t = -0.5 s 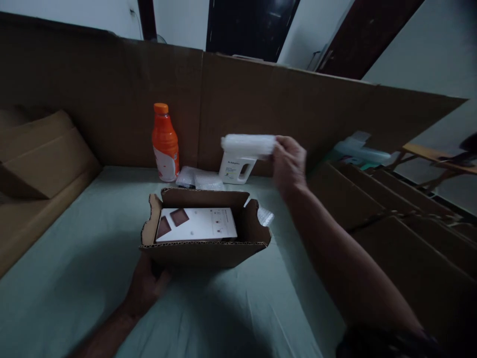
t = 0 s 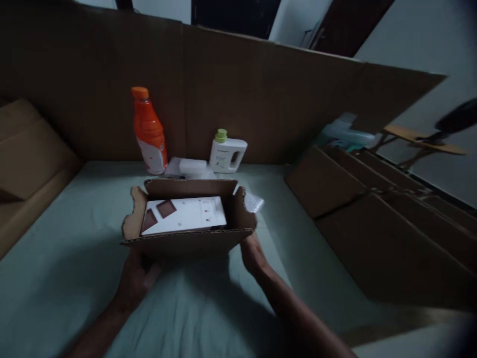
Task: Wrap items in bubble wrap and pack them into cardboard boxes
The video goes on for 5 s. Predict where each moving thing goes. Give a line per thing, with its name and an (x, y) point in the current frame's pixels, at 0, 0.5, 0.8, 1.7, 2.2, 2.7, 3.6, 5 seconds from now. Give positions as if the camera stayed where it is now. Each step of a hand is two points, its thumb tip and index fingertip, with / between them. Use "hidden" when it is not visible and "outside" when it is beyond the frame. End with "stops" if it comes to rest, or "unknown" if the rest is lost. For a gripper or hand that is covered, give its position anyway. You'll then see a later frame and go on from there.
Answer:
cardboard box holding a white carton: (190, 221) (225, 281) (184, 261) (189, 225) stops
bubble wrap sheet: (253, 203) (253, 203) (253, 203) (262, 252) (257, 287) (254, 290) (248, 296) outside
left hand: (162, 254)/(152, 235) (185, 289)/(180, 263) (159, 281)/(150, 260) (163, 289)/(153, 262) (237, 312)/(241, 290) (236, 356)/(256, 338) (221, 339)/(230, 314) outside/(228, 349)
right hand: (239, 218)/(227, 208) (302, 288)/(281, 249) (257, 267)/(241, 236) (250, 278)/(250, 273) (262, 282)/(259, 272) (265, 233)/(264, 221) (254, 336)/(244, 329) (275, 349)/(265, 312)

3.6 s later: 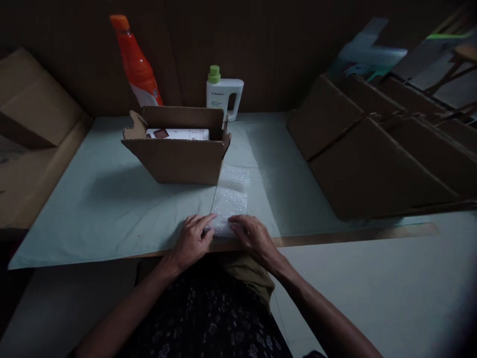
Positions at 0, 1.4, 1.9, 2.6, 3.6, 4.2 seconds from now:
bubble wrap sheet: (230, 202) (216, 233) (204, 218) (209, 217) (227, 120) (221, 136)
left hand: (211, 229)/(218, 216) (209, 234)/(213, 229) (205, 226)/(199, 218) (210, 230)/(215, 210) (191, 213)/(196, 203) (189, 214)/(195, 209)
right hand: (234, 226)/(228, 225) (244, 225)/(242, 211) (217, 228)/(216, 225) (213, 223)/(212, 218) (227, 106)/(237, 106) (221, 133)/(216, 135)

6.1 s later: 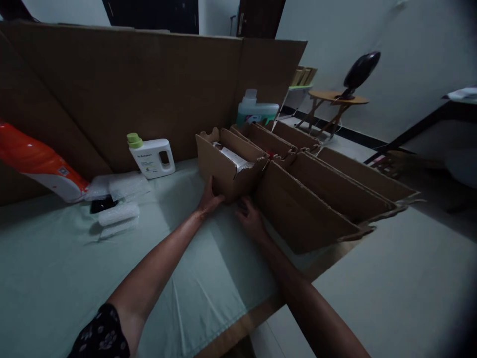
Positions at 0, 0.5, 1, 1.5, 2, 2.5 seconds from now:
left hand: (226, 199)/(212, 175) (226, 255)/(229, 229) unknown
right hand: (234, 210)/(238, 195) (237, 208)/(234, 205) (151, 228)/(151, 218) (121, 226)/(125, 216) (111, 225)/(120, 221) outside

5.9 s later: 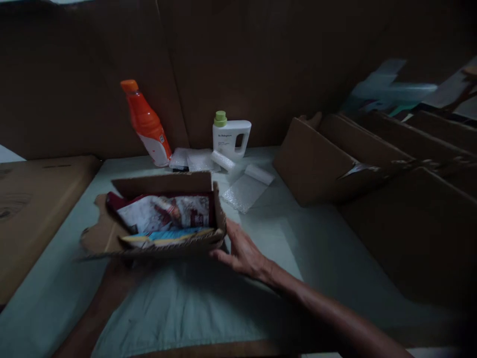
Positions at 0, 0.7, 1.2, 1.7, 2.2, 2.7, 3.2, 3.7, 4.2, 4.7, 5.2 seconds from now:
cardboard box holding snack packets: (160, 221) (183, 196) (183, 196) (183, 196) (183, 196) (183, 199) (184, 191) stops
long bubble wrap strip: (247, 188) (254, 178) (226, 269) (202, 284) (202, 284) (201, 270) (207, 271) (190, 354) outside (185, 304) (180, 303)
right hand: (209, 255)/(210, 213) (251, 200)/(247, 196) (215, 307)/(216, 303) (240, 270)/(237, 259) (261, 265)/(262, 241) (222, 228)/(226, 205) (253, 248)/(253, 234) outside outside outside (204, 346)/(196, 341)

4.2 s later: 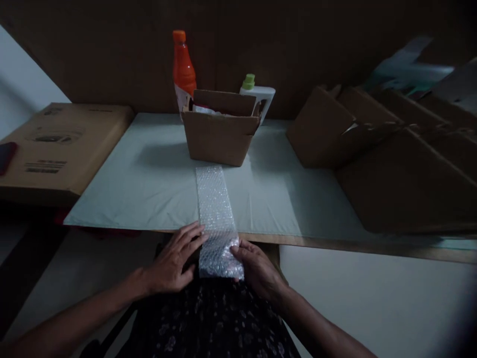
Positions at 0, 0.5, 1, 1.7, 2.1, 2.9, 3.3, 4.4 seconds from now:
long bubble wrap strip: (216, 224) (215, 202) (212, 201) (211, 204) (213, 198) (215, 217) (229, 204) (222, 122)
left hand: (192, 254)/(210, 233) (208, 221)/(207, 196) (207, 233)/(211, 213) (201, 222)/(206, 210) (196, 218)/(193, 207) (216, 212)/(214, 205) (227, 217)/(220, 196) (202, 130)/(209, 127)
right hand: (231, 246)/(226, 250) (233, 240)/(229, 234) (225, 227)/(219, 226) (220, 220)/(215, 214) (220, 214)/(216, 208) (228, 211)/(226, 211) (229, 209)/(226, 206) (230, 120)/(225, 122)

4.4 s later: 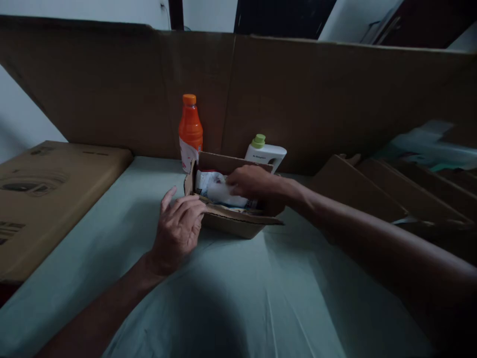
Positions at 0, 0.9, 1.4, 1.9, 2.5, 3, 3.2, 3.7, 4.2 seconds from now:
cardboard box holding snack packets: (233, 199) (231, 198) (250, 221) (249, 257) (451, 333) (438, 312) (428, 296) stops
long bubble wrap strip: (226, 194) outside outside outside outside outside outside hidden hidden
left hand: (200, 214)/(210, 211) (193, 207)/(174, 177) (211, 238)/(208, 220) (219, 288)/(212, 254) (394, 325)/(356, 266) (371, 335)/(367, 289) outside outside outside
right hand: (235, 190)/(230, 190) (303, 190)/(301, 194) (279, 261)/(278, 255) (316, 333)/(317, 302) outside outside outside outside outside

